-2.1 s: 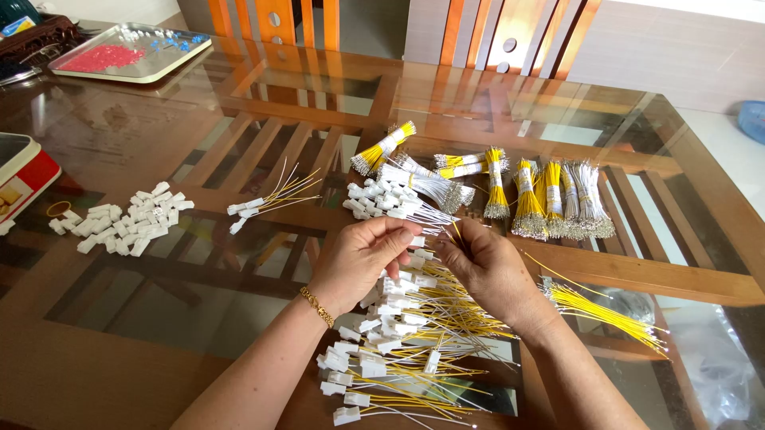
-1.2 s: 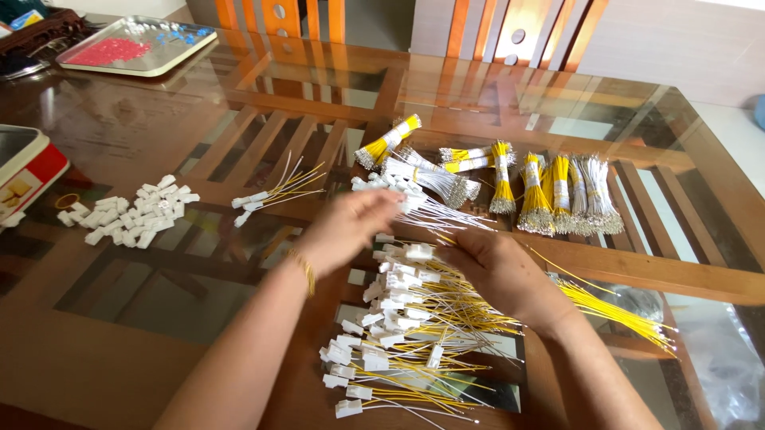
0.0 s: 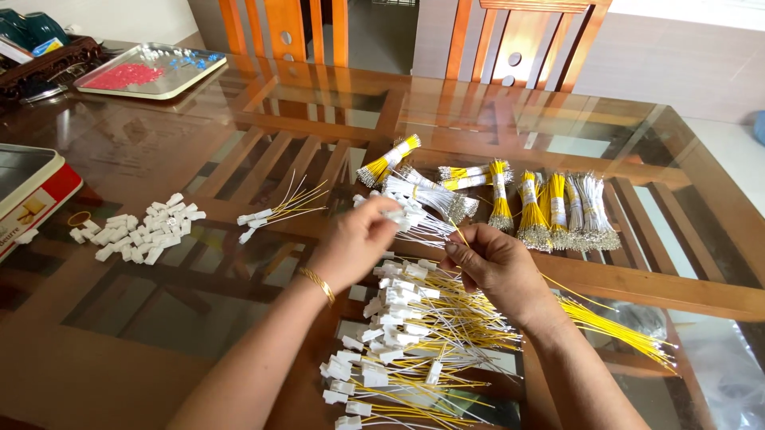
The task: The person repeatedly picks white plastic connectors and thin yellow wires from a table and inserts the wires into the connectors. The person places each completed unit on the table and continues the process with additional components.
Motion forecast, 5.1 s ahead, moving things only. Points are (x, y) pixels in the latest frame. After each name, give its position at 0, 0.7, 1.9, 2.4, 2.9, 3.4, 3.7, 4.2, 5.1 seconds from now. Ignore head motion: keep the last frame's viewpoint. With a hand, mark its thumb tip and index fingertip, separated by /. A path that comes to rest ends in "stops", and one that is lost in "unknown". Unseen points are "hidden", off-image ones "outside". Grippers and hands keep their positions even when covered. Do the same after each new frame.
white plastic connector with white lead: (394, 216) (420, 248) (421, 251) (414, 255) (417, 248) (422, 253) (422, 253) (427, 258) (413, 271)
thin yellow wire: (459, 233) (449, 243) (439, 257) (444, 264) (438, 249) (440, 253) (438, 256) (436, 261) hidden
left hand: (390, 229)/(401, 211) (418, 251)/(425, 251) (414, 249)/(416, 245) (412, 247)/(414, 256) (408, 237)/(422, 239) (413, 241)/(423, 242) (415, 242)/(423, 241) (422, 250)/(430, 247) (379, 236)/(383, 231)
right hand: (449, 250)/(448, 249) (438, 256)/(437, 258) (434, 271)/(431, 288) (436, 275)/(433, 264) (447, 258)/(447, 257) (446, 265)/(450, 263) (446, 260)/(446, 264) (443, 262)/(443, 265) (446, 260)/(447, 255)

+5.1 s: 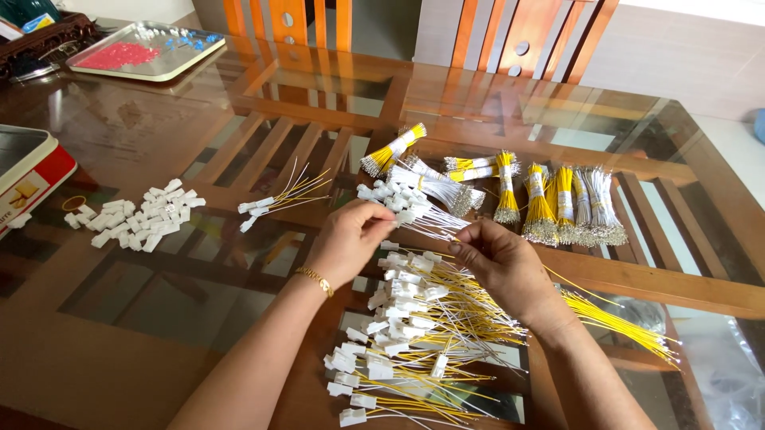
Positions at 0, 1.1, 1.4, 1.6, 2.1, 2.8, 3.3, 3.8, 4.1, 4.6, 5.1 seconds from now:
white plastic connector with white lead: (403, 217) (421, 236) (427, 242) (433, 245) (428, 243) (430, 245) (433, 248) (423, 264) (423, 264) (423, 264) hidden
white plastic connector with white lead: hidden hidden hidden hidden hidden hidden hidden hidden hidden (403, 212) (432, 236)
thin yellow wire: hidden hidden hidden hidden hidden hidden (464, 238) (452, 254) (465, 239) (456, 240) (453, 240)
left hand: (388, 226)/(392, 221) (425, 241)/(428, 249) (424, 237)/(427, 241) (432, 239)/(436, 239) (424, 232)/(427, 227) (426, 234)/(429, 234) (429, 237)/(433, 238) (367, 203)/(372, 197) (393, 232)/(395, 222) (394, 220)/(398, 214) (425, 229)/(432, 225)
right hand: (456, 252)/(457, 248) (457, 246)/(450, 254) (450, 257)/(452, 254) (452, 253)/(453, 251) (453, 256)/(456, 256) (452, 253)/(453, 257) (452, 253)/(453, 258) (458, 273)/(460, 283) (463, 246)/(459, 235) (456, 249)/(454, 250) (457, 251)/(460, 249)

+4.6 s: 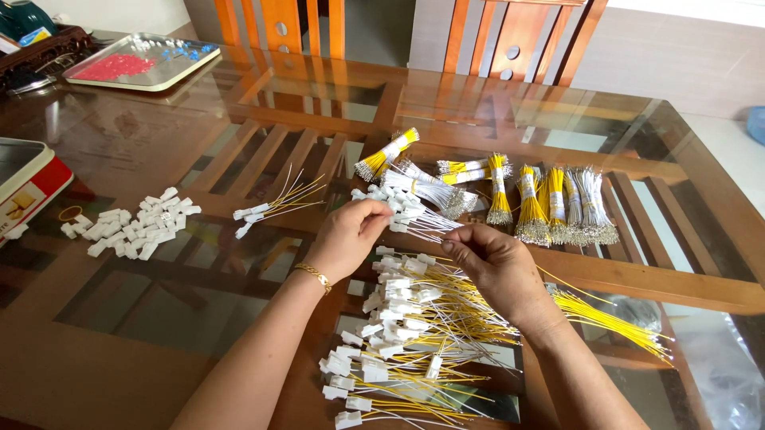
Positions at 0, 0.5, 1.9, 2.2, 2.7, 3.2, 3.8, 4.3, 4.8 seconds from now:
white plastic connector with white lead: (396, 214) (424, 237) (432, 242) (423, 264) hidden hidden hidden hidden hidden
white plastic connector with white lead: hidden hidden hidden hidden hidden (348, 179) (417, 230) (416, 235) (418, 237)
thin yellow wire: (571, 285) (571, 285) (571, 285) (538, 266) (512, 254) (481, 239) (442, 235) stops
left hand: (386, 223)/(390, 216) (416, 231)/(423, 226) (429, 236)/(433, 235) (422, 244)/(425, 243) (352, 219)/(353, 200) (350, 187)/(350, 178) (410, 235)/(417, 225) stops
right hand: (448, 249)/(445, 251) (448, 251)/(451, 249) (445, 252)/(446, 244) (534, 254)/(541, 249) (548, 246)/(552, 266) (478, 250)/(476, 241) (447, 248)/(441, 245) (446, 249)/(444, 248) (453, 247)/(451, 249)

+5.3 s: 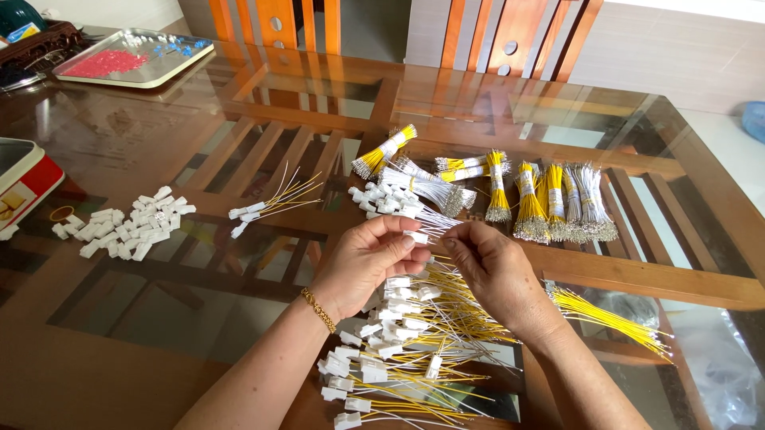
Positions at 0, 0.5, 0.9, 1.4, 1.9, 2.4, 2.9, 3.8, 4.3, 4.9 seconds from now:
white plastic connector with white lead: (417, 238) (421, 243) (420, 245) (422, 258) hidden hidden hidden hidden hidden hidden
white plastic connector with white lead: hidden hidden hidden hidden hidden hidden (398, 211) (441, 243) stops
thin yellow wire: (439, 241) (437, 246) (434, 249) (474, 275) hidden hidden hidden hidden hidden hidden
thin yellow wire: hidden hidden hidden hidden hidden hidden (533, 240) (481, 230) (456, 240) (454, 242)
left hand: (409, 240)/(417, 226) (417, 245)/(425, 232) (419, 247)/(425, 234) (417, 263)/(421, 255) (391, 237)/(396, 229) (396, 240)/(393, 230) (398, 220)/(396, 218) (436, 242)/(441, 232) (425, 233)/(432, 223) (428, 236)/(433, 229)
right hand: (451, 245)/(448, 246) (446, 251)/(449, 249) (439, 253)/(441, 249) (562, 305)/(574, 289) (605, 304)/(602, 299) (623, 240)/(624, 225) (537, 248)/(530, 232) (463, 245)/(461, 243) (460, 247)/(463, 242) (458, 252)/(457, 252)

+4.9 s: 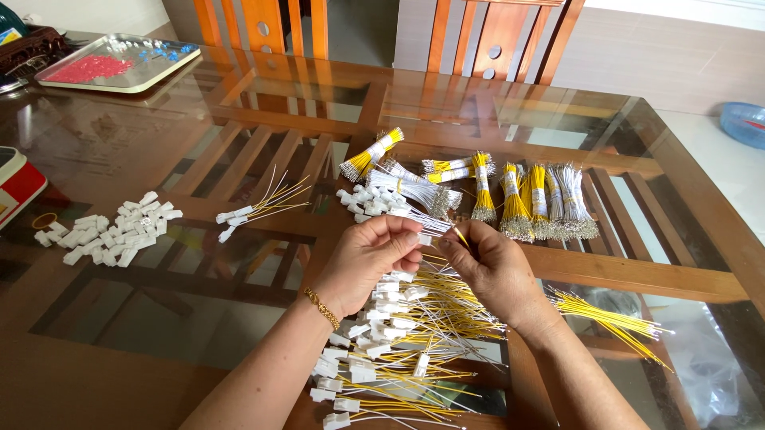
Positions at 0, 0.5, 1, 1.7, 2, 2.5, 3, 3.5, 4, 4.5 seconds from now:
white plastic connector with white lead: (423, 239) (425, 245) (404, 257) hidden hidden hidden hidden hidden hidden hidden
white plastic connector with white lead: hidden hidden (363, 219) (415, 230) (418, 244) (419, 244) (418, 244) (419, 245) (423, 250) (409, 261)
thin yellow wire: (461, 236) (452, 242) (479, 202) (439, 237) (443, 240) (434, 244) (432, 247) (432, 249) (431, 257) hidden
left hand: (415, 236)/(420, 229) (418, 244)/(422, 236) (364, 228)/(370, 215) (408, 234)/(418, 232) (416, 240)/(420, 238) (414, 235)/(421, 232) (414, 235)/(420, 231) (415, 236)/(419, 233) (423, 244)/(425, 241) (368, 203)/(373, 191)
right hand: (444, 251)/(443, 251) (443, 251)/(438, 248) (482, 217)/(476, 212) (443, 245)/(443, 247) (444, 242)/(443, 249) (437, 249)/(438, 247) (436, 258)/(441, 253) (442, 252)/(443, 258) (437, 257)/(439, 260) (442, 256)/(444, 271)

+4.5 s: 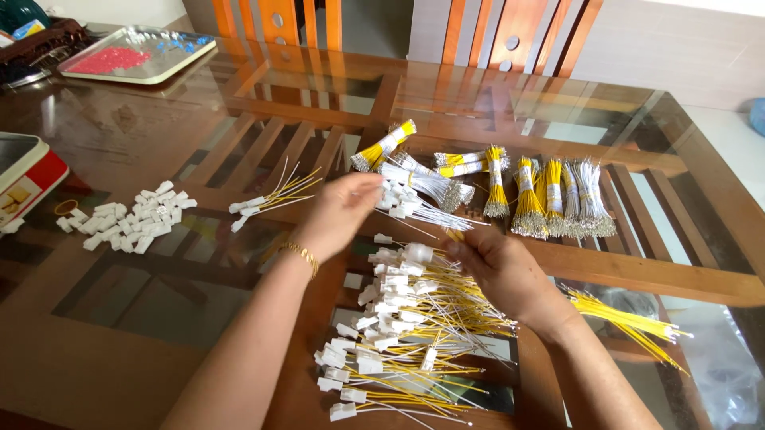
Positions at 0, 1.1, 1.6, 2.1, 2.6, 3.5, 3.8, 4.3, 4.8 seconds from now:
white plastic connector with white lead: hidden (410, 221) (421, 231) (425, 233) (423, 232) (428, 240) (428, 242) (413, 253) (413, 253)
thin yellow wire: (454, 235) (472, 226) (478, 223) (475, 222) (481, 222) (462, 231) (457, 233) (475, 217) (456, 227)
left hand: (378, 194)/(384, 181) (404, 228)/(412, 219) (418, 232)/(423, 218) (419, 233)/(426, 219) (414, 232)/(422, 218) (422, 237)/(427, 228) (421, 240)/(430, 232) (393, 220)/(396, 205) (388, 223)/(390, 218)
right hand: (452, 249)/(454, 264) (449, 241)/(447, 244) (451, 237)/(450, 242) (454, 238)/(454, 247) (455, 234)/(455, 242) (448, 246)/(448, 252) (446, 250)/(448, 256) (479, 230)/(473, 226) (456, 236)/(453, 237)

